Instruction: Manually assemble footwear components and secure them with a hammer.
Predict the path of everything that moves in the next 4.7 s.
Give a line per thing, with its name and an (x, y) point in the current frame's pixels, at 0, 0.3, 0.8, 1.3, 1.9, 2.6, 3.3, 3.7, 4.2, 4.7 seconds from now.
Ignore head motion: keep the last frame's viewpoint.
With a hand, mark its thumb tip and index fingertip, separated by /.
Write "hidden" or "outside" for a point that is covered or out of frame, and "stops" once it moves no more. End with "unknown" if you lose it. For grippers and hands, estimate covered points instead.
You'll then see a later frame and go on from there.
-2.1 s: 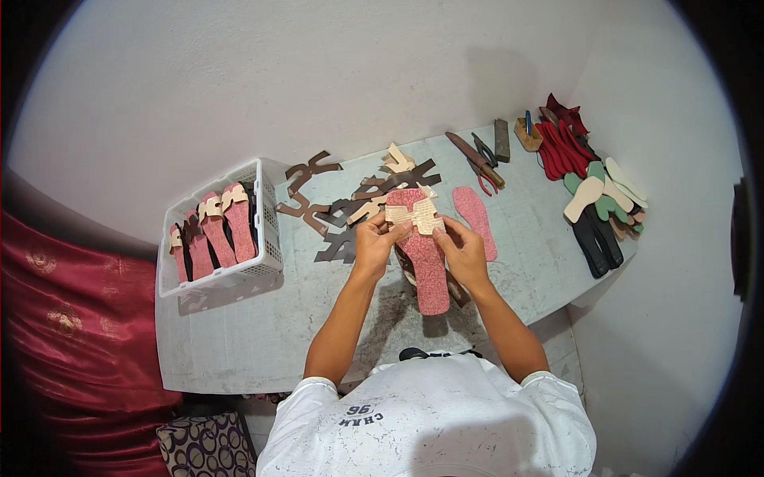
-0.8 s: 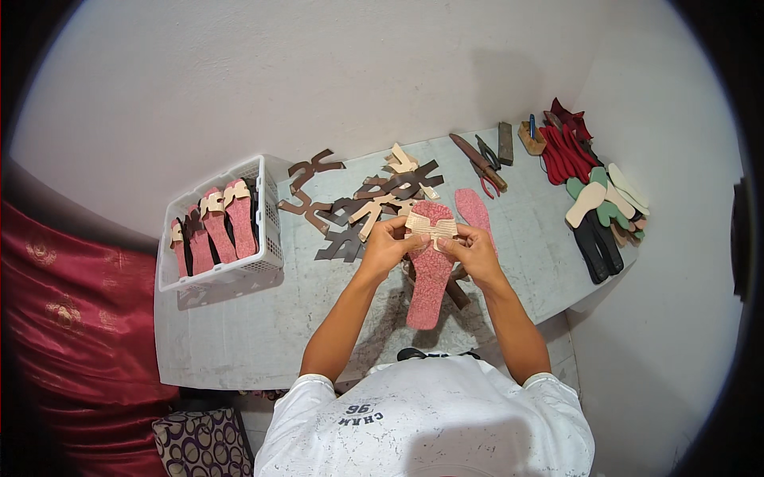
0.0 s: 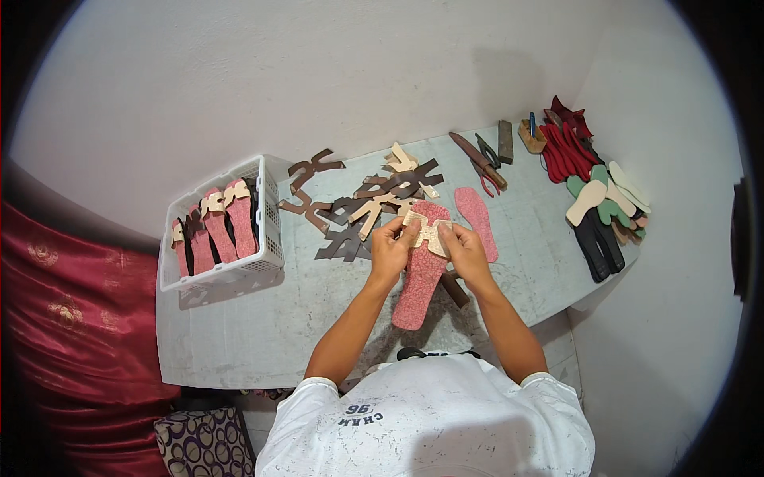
pink insole with tan underside: (421, 267) (433, 267) (433, 271) (424, 269) (425, 226) (417, 273) stops
cream H-shaped strap: (427, 233) (431, 230) (432, 233) (434, 233) (423, 213) (411, 233) (406, 241) (407, 239) stops
left hand: (418, 221)/(421, 224) (420, 221)/(426, 223) (418, 221)/(427, 219) (422, 228)/(415, 217) (431, 234)/(421, 202) (404, 242)/(410, 236) (404, 246)/(402, 241) (407, 245)/(389, 235) (410, 252)/(410, 242) (410, 257)/(410, 243)
right hand: (440, 226)/(431, 231) (445, 215)/(437, 227) (448, 217)/(434, 225) (438, 227)/(433, 229) (447, 226)/(435, 210) (420, 248)/(427, 212) (417, 253)/(419, 222) (418, 252)/(420, 220) (420, 251)/(421, 223) (423, 254)/(422, 228)

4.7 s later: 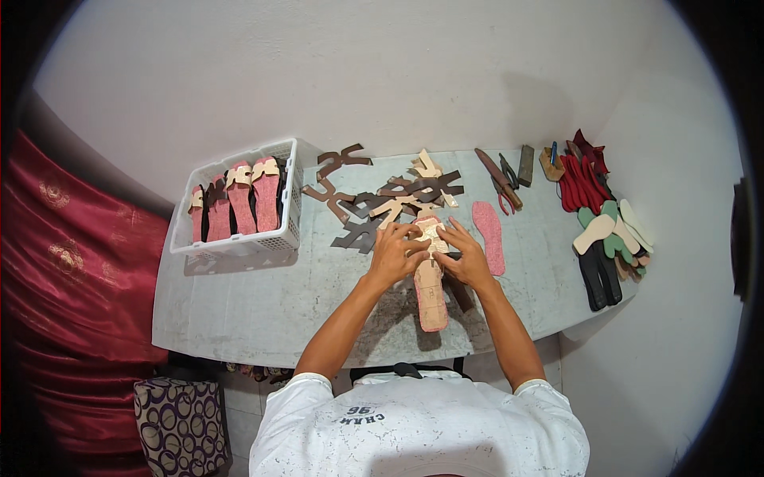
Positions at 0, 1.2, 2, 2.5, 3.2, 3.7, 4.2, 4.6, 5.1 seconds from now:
pink insole with tan underside: (429, 274) (423, 278) (414, 280) (406, 282) (415, 280) (428, 278) hidden hidden hidden
cream H-shaped strap: (430, 236) (422, 239) (413, 246) (405, 250) (413, 247) (429, 241) hidden hidden hidden
black rubber outsole: (609, 272) (609, 272) (609, 272) (605, 272) (596, 275) (487, 248) (431, 255) stops
left hand: (426, 256)/(428, 243) (420, 253)/(422, 240) (412, 255)/(413, 241) (406, 257)/(403, 244) (415, 255)/(415, 243) (429, 250)/(431, 236) (432, 252)/(434, 236) (434, 251)/(435, 237) (423, 241)/(430, 223)
right hand: (438, 255)/(441, 230) (433, 256)/(438, 230) (528, 251)/(527, 242) (608, 290)/(618, 287) (596, 287)/(590, 284) (507, 257)/(484, 250) (427, 286)/(446, 258) (422, 285)/(440, 256) (420, 278)/(434, 260)

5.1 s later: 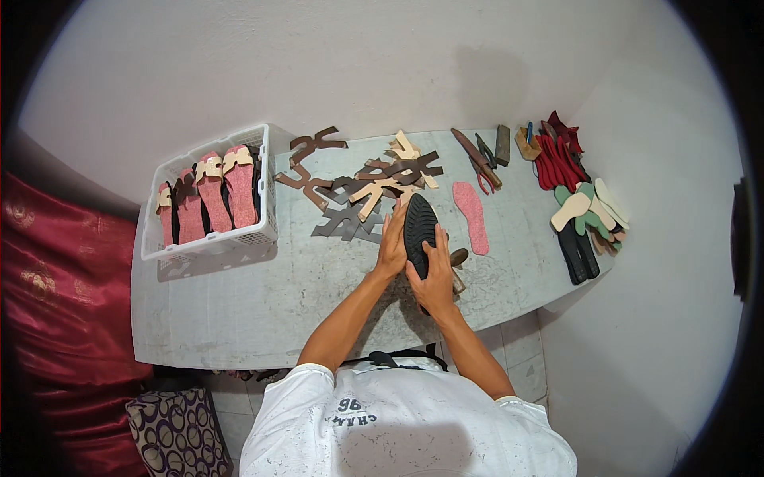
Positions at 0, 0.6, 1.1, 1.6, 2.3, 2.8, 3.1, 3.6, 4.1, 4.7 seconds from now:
black rubber outsole: (420, 237) (421, 242) (424, 257) stops
wooden-handled hammer: (457, 281) (457, 281) (457, 281) (457, 281) (457, 281) (438, 259) (439, 251) (486, 225) (462, 226) (488, 235)
left hand: (410, 226)/(417, 208) (422, 206)/(421, 192) (422, 208)/(424, 196) (419, 207)/(421, 196) (413, 204)/(418, 204) stops
right hand: (411, 264)/(424, 245) (411, 266)/(424, 245) (420, 297)/(429, 245) (415, 301)/(443, 258) (414, 299)/(441, 258) (437, 270)/(444, 257) (433, 259)/(441, 249) (463, 238)/(469, 221) (453, 249)/(461, 231) (464, 255)/(472, 244)

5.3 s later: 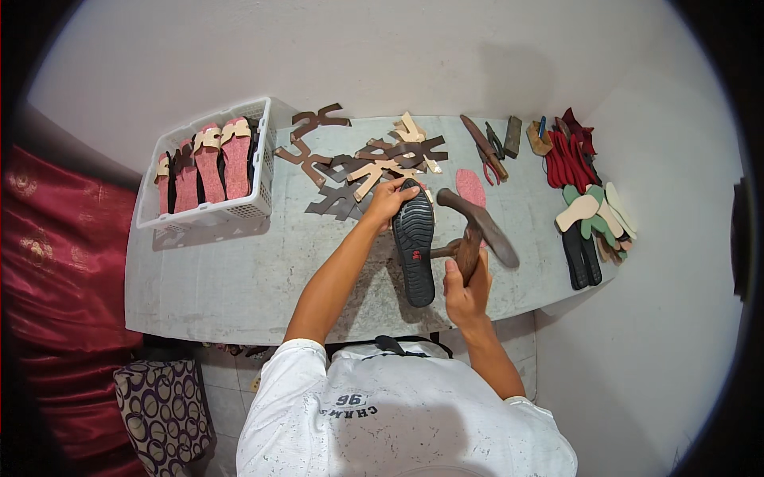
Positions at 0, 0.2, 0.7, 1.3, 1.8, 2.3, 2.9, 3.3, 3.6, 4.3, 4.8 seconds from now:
black rubber outsole: (414, 243) (414, 244) (416, 238) (413, 225) (412, 225) (411, 225) (410, 218) (408, 214) (406, 210) stops
wooden-handled hammer: (473, 241) (443, 247) (457, 240) (453, 235) (478, 228) (460, 227) (474, 235) (445, 235) (451, 237) (444, 245) (442, 246)
left hand: (416, 189)/(420, 187) (418, 189)/(420, 189) (416, 183)/(421, 182) (412, 171)/(414, 169) (412, 172)/(414, 168) (413, 172)/(416, 170) (411, 163)/(413, 160) (409, 158)/(411, 156) (410, 154)/(412, 152) stops
right hand: (446, 259)/(453, 252) (433, 263)/(443, 258) (446, 255)/(454, 254) (443, 252)/(452, 247) (457, 248)/(459, 237) (451, 251)/(451, 255) (455, 255)/(452, 246) (444, 257)/(446, 261) (447, 259)/(451, 250) (439, 258)/(446, 260) (444, 264)/(447, 255)

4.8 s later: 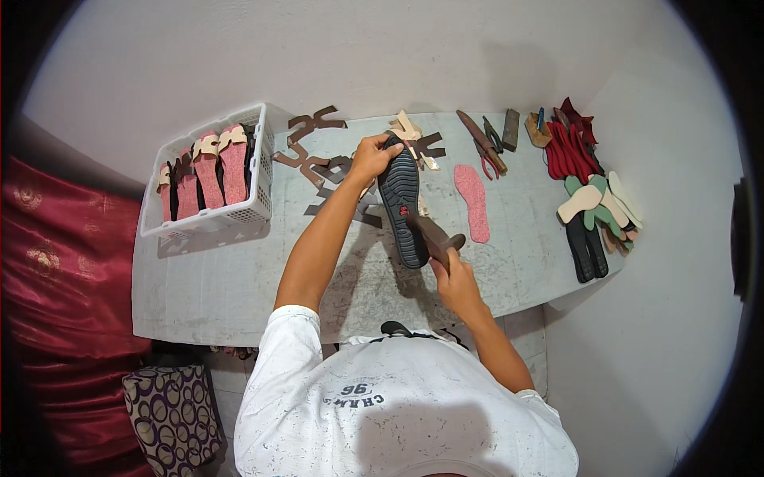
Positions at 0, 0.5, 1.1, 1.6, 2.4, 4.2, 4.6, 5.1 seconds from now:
black rubber outsole: (402, 202) (403, 200) (401, 199) (401, 194) (400, 194) (406, 186) (407, 191) (407, 197)
wooden-handled hammer: (434, 241) (465, 245) (453, 254) (481, 256) (455, 258) (440, 248) (435, 240) (460, 236)
left hand: (400, 146)/(402, 146) (400, 146)/(401, 146) (400, 145)/(402, 143) (401, 138)/(403, 137) (399, 137)/(400, 136) (397, 131)/(400, 130) (401, 137)/(404, 138) (403, 143)/(406, 143)
right hand: (439, 259)/(442, 251) (450, 271)/(450, 252) (448, 275)/(448, 267) (466, 273)/(460, 273) (451, 278)/(455, 276) (442, 268)/(451, 274) (439, 262)/(443, 262) (452, 263)/(445, 258)

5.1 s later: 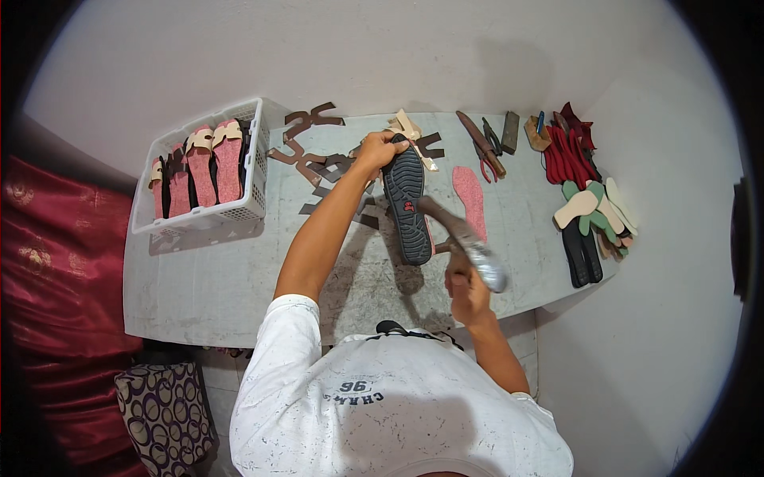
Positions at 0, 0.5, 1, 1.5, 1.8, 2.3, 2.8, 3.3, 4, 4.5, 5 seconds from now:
black rubber outsole: (407, 199) (410, 204) (408, 208) (411, 212) (413, 210) (415, 220) (414, 220) (416, 223) stops
wooden-handled hammer: (463, 244) (471, 239) (443, 224) (434, 217) (462, 224) (439, 239) (432, 234) (435, 229) (442, 218) (445, 224) (439, 214)
left hand: (405, 144)/(408, 144) (409, 150)/(411, 150) (407, 152)/(409, 152) (409, 155)/(411, 156) (415, 152)/(417, 152) (413, 164)/(413, 164) (414, 166)/(415, 165) unknown
right hand: (454, 272)/(446, 265) (457, 266)/(452, 269) (444, 250)/(448, 259) (441, 240)/(444, 251) (463, 247)/(453, 249) (441, 258)/(445, 266) (441, 252)/(443, 250) (444, 251)/(446, 253) (444, 240)/(449, 251) (449, 240)/(456, 249) (438, 235)/(446, 242)

